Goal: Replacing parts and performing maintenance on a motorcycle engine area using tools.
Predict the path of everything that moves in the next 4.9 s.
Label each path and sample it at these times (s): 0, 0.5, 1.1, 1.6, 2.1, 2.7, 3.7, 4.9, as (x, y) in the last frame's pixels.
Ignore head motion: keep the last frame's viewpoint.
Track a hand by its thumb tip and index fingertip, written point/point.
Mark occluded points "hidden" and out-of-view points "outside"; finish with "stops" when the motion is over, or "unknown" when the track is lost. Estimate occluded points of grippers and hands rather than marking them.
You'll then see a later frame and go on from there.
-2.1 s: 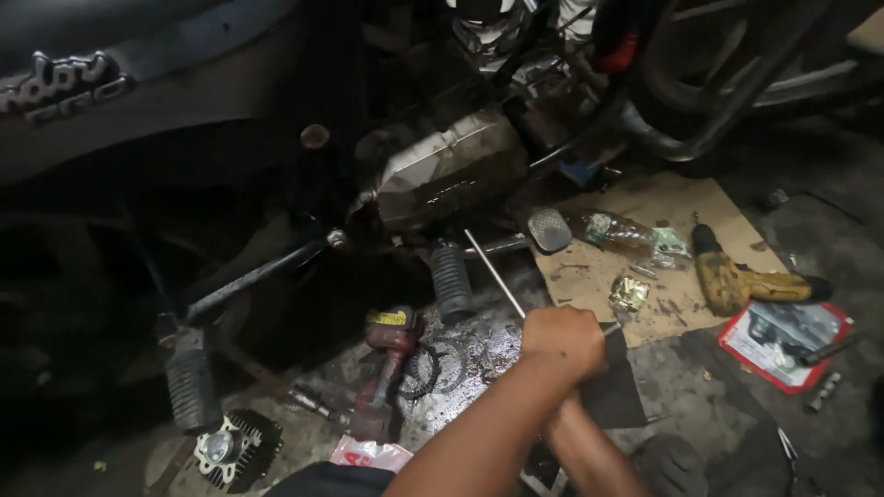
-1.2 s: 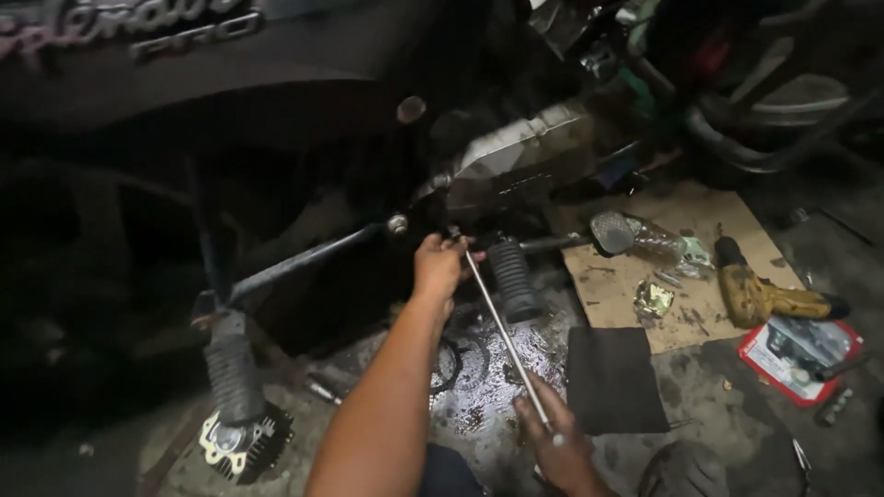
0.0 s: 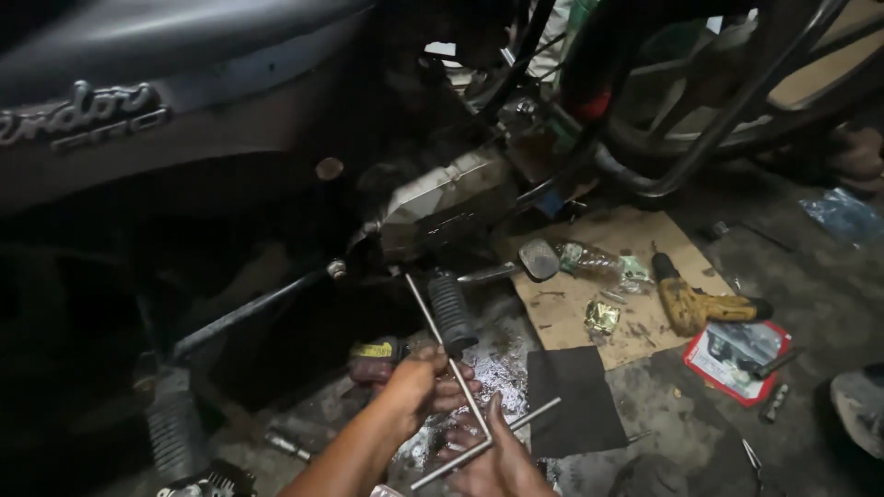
left hand: (443, 352)/(457, 350) (429, 322)/(451, 342) (425, 296)/(459, 326) (424, 293)/(458, 319) (422, 292)/(460, 314) (418, 297)/(458, 305) (396, 302)/(442, 307) (376, 291)/(420, 295)

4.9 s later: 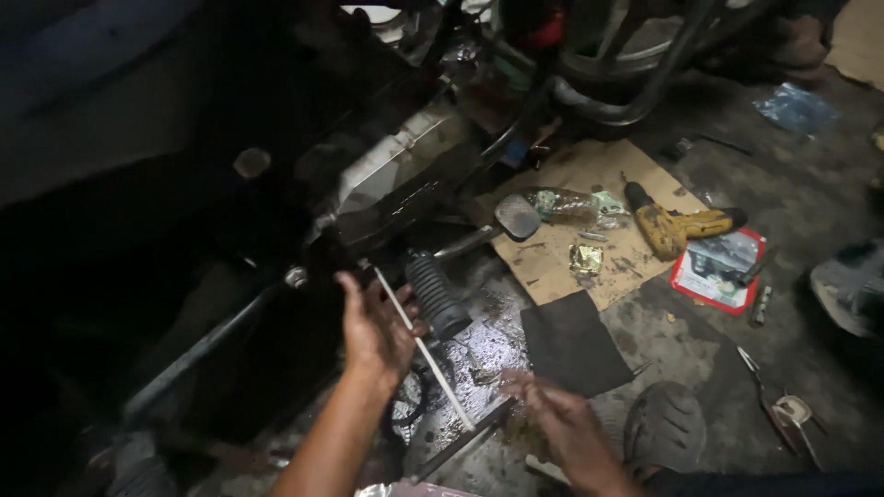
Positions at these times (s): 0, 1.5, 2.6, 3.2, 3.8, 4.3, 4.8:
steel T-handle socket wrench: (428, 359) (428, 330) (433, 276) (433, 275) (430, 269) (428, 288) (431, 288)
left hand: (334, 278)/(386, 273) (531, 395)/(515, 389) (412, 261)/(414, 243) (414, 240)/(442, 255) (401, 232)/(414, 243) (388, 225)/(404, 232) (382, 238)/(404, 244)
right hand: (530, 390)/(498, 401) (466, 406)/(460, 397) (475, 342)/(469, 303) (517, 339)/(496, 354) (529, 345)/(498, 361) (564, 440)/(538, 411) (513, 395)/(503, 362)

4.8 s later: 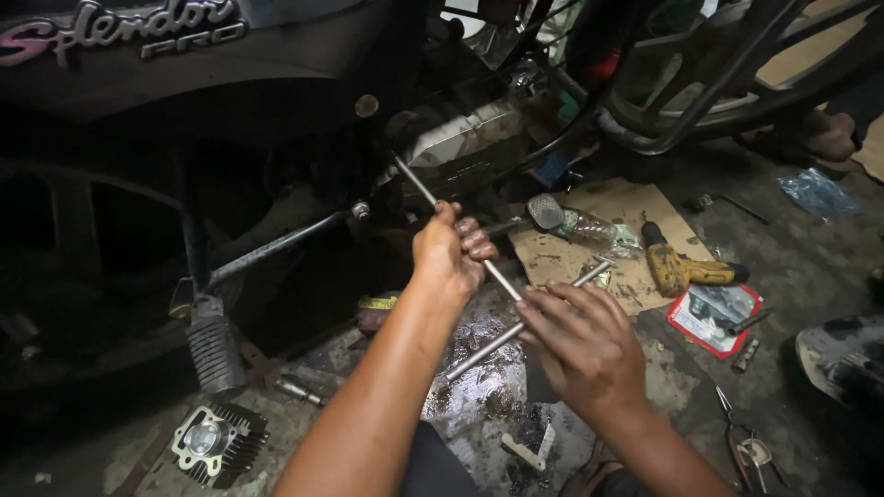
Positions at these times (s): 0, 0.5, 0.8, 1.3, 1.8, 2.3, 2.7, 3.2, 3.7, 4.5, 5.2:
steel T-handle socket wrench: (474, 244) (474, 247) (474, 240) (474, 241) (469, 243) (468, 243) (471, 244) (465, 245) (459, 253) (471, 250) (453, 294)
left hand: (438, 200)/(456, 209) (432, 195)/(450, 204) (439, 209)/(469, 219) (447, 207)/(470, 222) (440, 185)/(451, 200) (426, 189)/(445, 191) (426, 186)/(443, 187) (414, 181)/(428, 181) (474, 347)/(449, 238) (534, 319)/(529, 276) (414, 230)/(381, 212)
right hand: (525, 337)/(523, 308) (542, 301)/(521, 310) (534, 301)/(528, 280) (542, 303)/(519, 308) (653, 312)/(598, 355) (529, 371)/(526, 350) (536, 318)/(543, 284) (542, 345)/(534, 323) (484, 300)/(490, 270) (505, 319)/(521, 316) (475, 341)/(478, 319)

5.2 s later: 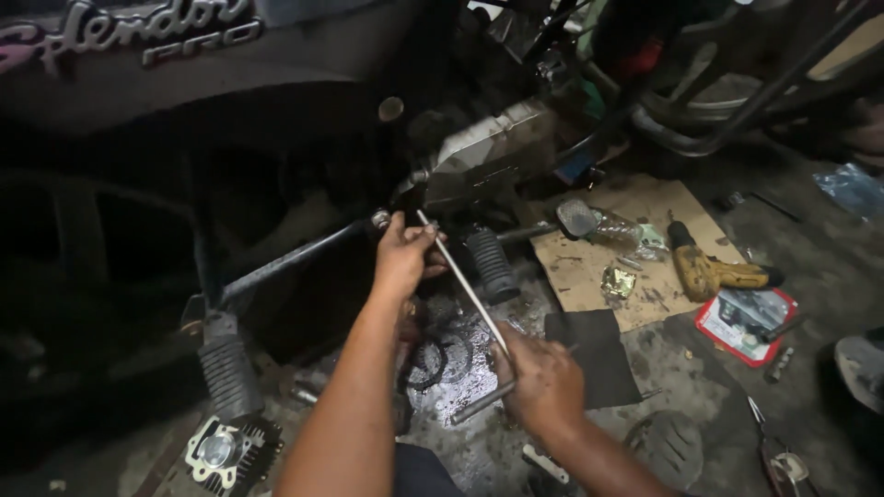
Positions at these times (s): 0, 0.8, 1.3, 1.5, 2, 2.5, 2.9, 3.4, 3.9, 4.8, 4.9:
steel T-handle socket wrench: (472, 298) (468, 299) (463, 300) (468, 293) (492, 339) (479, 329) (469, 321) (466, 320) (473, 320) (454, 326) (460, 323)
left hand: (432, 231)/(397, 212) (488, 409)/(507, 309) (501, 372)/(503, 314) (397, 279)/(391, 246) (415, 233)/(417, 239) (412, 235)/(415, 230) (412, 235)/(415, 225) (416, 244)/(413, 240) (419, 242)/(414, 239) (559, 392)/(536, 382) (551, 384)/(532, 383)
right hand: (496, 349)/(499, 325) (488, 358)/(494, 335) (489, 370)/(498, 352) (500, 361)/(506, 333) (550, 412)/(547, 390) unknown

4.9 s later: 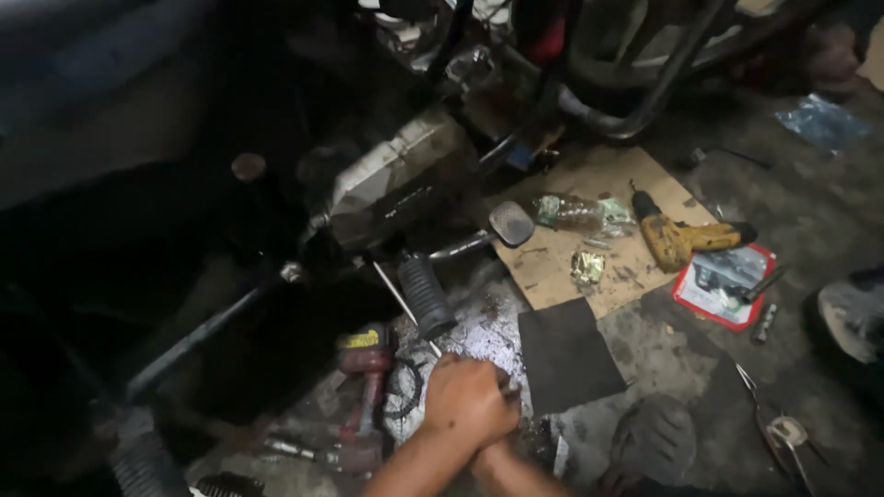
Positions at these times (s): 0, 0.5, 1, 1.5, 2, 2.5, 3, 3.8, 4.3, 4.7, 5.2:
steel T-handle socket wrench: (427, 337) (439, 339) (547, 329) (552, 309) (553, 289) (512, 290) (497, 293) (651, 333) (624, 320) stops
dark square cloth: (569, 355) (569, 355) (569, 355) (569, 355) (569, 355) (569, 355) (569, 355) (569, 355) (549, 367) (552, 333) (412, 139)
left hand: (514, 401)/(495, 402) (531, 417)/(516, 380) (558, 401)/(516, 331) (467, 236)/(414, 231) (445, 215)/(432, 216) (444, 197)/(447, 190) (441, 212)/(446, 207) (489, 341)/(476, 320) (484, 333)/(462, 313) (486, 316)/(466, 309) (481, 316)/(466, 313)
right hand: (476, 403)/(460, 399) (477, 406)/(475, 401) (562, 374)/(559, 373) (586, 351)/(580, 346) (576, 337)/(568, 332) (558, 333)/(548, 323) (548, 335)/(544, 315) (685, 346)/(676, 358) (573, 374)/(594, 348) (576, 335)/(571, 327) (441, 167)/(425, 126)

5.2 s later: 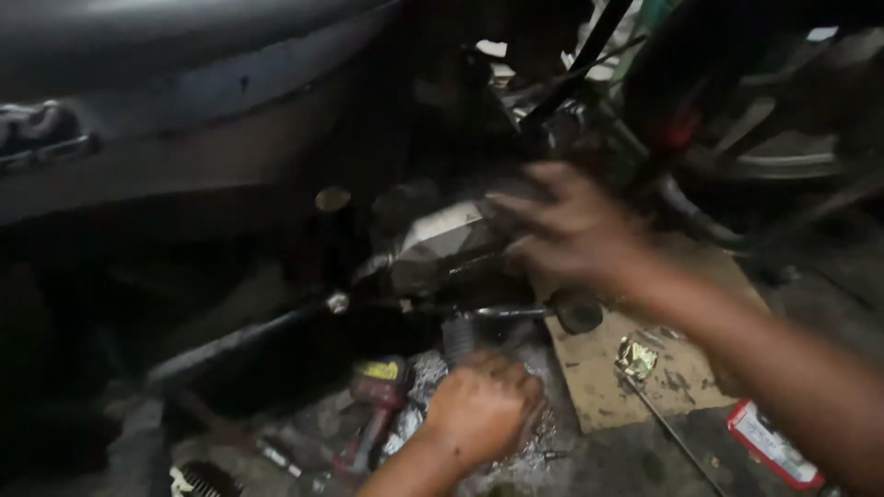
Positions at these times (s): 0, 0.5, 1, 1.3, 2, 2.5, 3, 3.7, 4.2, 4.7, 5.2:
dark square cloth: (514, 207) (571, 212) (492, 216) (488, 214) (524, 230) (537, 241) (484, 293) (483, 266) (491, 260) (460, 265) (502, 258)
left hand: (537, 418)/(521, 407) (550, 416)/(521, 409) (554, 410)/(531, 402) (548, 416)/(526, 408) (544, 414)/(520, 403) (549, 407)/(519, 405) (541, 408)/(522, 400) (538, 402)/(522, 395) (534, 402)/(517, 390) (526, 400)/(517, 387) (524, 403)/(512, 392)
right hand: (538, 245)/(532, 197) (552, 249)/(555, 197) (508, 214)/(512, 180) (462, 230)/(502, 209) (494, 182)/(519, 202) (527, 271)/(510, 233) (518, 282)/(482, 282) (454, 247)/(455, 200) (466, 236)/(476, 191) (430, 259)/(449, 199) (504, 239)/(531, 188)

